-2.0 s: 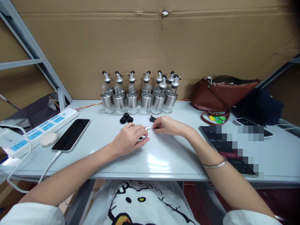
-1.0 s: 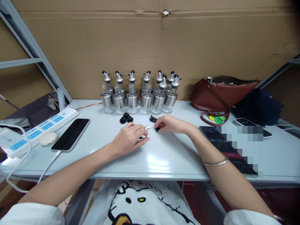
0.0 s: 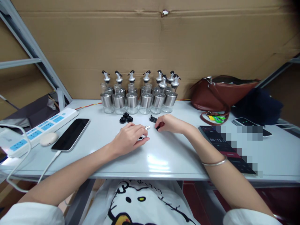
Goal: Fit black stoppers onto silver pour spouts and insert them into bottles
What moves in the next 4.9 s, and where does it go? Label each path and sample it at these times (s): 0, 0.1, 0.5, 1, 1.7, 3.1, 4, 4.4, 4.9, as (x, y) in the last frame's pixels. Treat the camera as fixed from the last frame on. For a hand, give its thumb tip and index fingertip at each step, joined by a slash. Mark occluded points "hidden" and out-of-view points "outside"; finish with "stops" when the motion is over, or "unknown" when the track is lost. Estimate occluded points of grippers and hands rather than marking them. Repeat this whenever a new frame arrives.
right hand: (159, 131)/(155, 130) (159, 131)/(155, 130) (159, 131)/(155, 129) (156, 127)/(155, 127) (159, 127)/(157, 127) (158, 125)/(159, 127) (163, 130)/(163, 129) (163, 127)/(163, 130) (160, 127)/(157, 127)

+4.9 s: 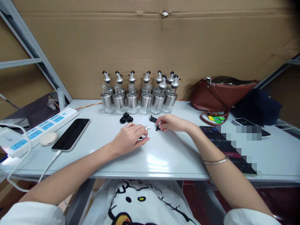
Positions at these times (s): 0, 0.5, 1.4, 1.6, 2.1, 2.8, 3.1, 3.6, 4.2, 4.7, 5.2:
silver pour spout: hidden (147, 129) (149, 117) (148, 120) (147, 116) (165, 98) (162, 99) (157, 103) (145, 122) (141, 139) (137, 141)
black round stopper: hidden hidden (145, 116) (144, 119) (143, 116) (118, 99) (118, 116) (121, 117) stops
left hand: (148, 138)/(145, 137) (149, 138)/(146, 136) (147, 122)/(146, 115) (145, 120)/(145, 116) (142, 110)/(137, 121) (118, 101)/(118, 98) (117, 115)/(121, 116) (118, 117)/(125, 115) (120, 114)/(126, 110) (120, 142)/(129, 118) (124, 151)/(134, 124)
right hand: (160, 127)/(157, 127) (146, 124)/(150, 130) (150, 117)/(153, 127) (148, 119)/(152, 128) (148, 118)/(148, 119) (169, 100)/(166, 109) (166, 103)/(162, 105) (161, 107)/(157, 106) (148, 122)/(148, 121) (143, 136)/(143, 129) (143, 142)/(139, 138)

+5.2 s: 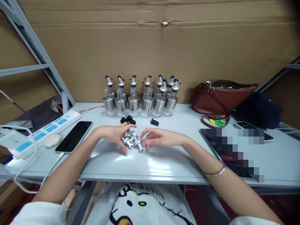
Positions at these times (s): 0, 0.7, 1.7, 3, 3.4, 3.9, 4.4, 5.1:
glass bottle with steel sleeve: (159, 106) (159, 106) (159, 106) (161, 99) (150, 140) (152, 145) (153, 147) (156, 147)
silver pour spout with black stopper: (164, 88) (164, 88) (164, 88) (174, 81) (158, 112) (156, 114) (154, 112) (153, 112)
black spout lever: (165, 82) (165, 82) (165, 82) (179, 75) (162, 103) (158, 106) (156, 105) (149, 106)
left hand: (126, 154)/(136, 127) (136, 149)/(137, 133) (136, 146)/(137, 133) (138, 118)/(136, 110) (161, 150)/(152, 124) (161, 155)/(152, 135) (162, 157)/(154, 136) (164, 160)/(156, 136)
right hand: (145, 144)/(141, 140) (146, 151)/(133, 143) (146, 143)/(140, 138) (169, 84)/(172, 78) (156, 119)/(153, 111) (156, 118)/(150, 115) (156, 112)/(150, 115) (159, 102)/(145, 117)

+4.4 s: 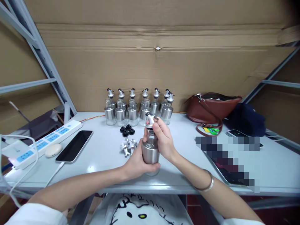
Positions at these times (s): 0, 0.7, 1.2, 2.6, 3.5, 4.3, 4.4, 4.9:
glass bottle with steel sleeve: (150, 153) (153, 154) (153, 152) (158, 113) stops
silver pour spout with black stopper: (151, 122) (150, 122) (151, 120) (167, 91) (153, 112) (146, 148) stops
black spout lever: (152, 116) (146, 117) hidden (168, 86) hidden (145, 143) stops
left hand: (160, 165)/(152, 144) (162, 167)/(154, 144) (165, 167)/(156, 144) (162, 156)/(161, 153) (160, 154)/(159, 151) (157, 150)/(150, 158) (156, 153)/(150, 156) (156, 152)/(149, 156)
right hand: (153, 122)/(147, 124) (155, 113)/(144, 127) (156, 110)/(145, 123) (162, 93)/(164, 92) (151, 113)/(152, 115) (144, 147)/(146, 142) (143, 145)/(141, 139) (142, 140)/(143, 145)

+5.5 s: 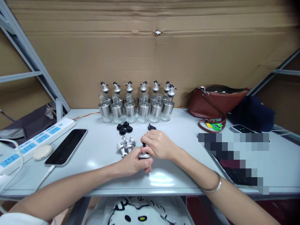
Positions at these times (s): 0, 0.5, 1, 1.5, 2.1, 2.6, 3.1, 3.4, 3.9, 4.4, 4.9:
silver pour spout with black stopper: (144, 154) (146, 156) (150, 164) (148, 157) stops
black spout lever: (144, 145) (147, 146) (155, 130) (157, 123) (156, 124) (154, 125) (152, 126) (151, 126) (152, 125) (151, 125) (152, 127)
left hand: (157, 161)/(149, 166) (156, 165)/(151, 165) (161, 172)/(155, 169) (159, 165)/(152, 162) (159, 165)/(153, 161) (158, 166)/(153, 162) (159, 166)/(152, 162) (159, 166)/(153, 163) stops
right hand: (139, 148)/(144, 147) (143, 149)/(147, 148) (154, 121)/(155, 133) (161, 123)/(157, 123) (161, 127)/(156, 126) (158, 126)/(154, 127) (154, 131)/(151, 129) (153, 131)/(150, 130) (159, 127)/(152, 126) (160, 128)/(150, 127) (160, 129)/(152, 131)

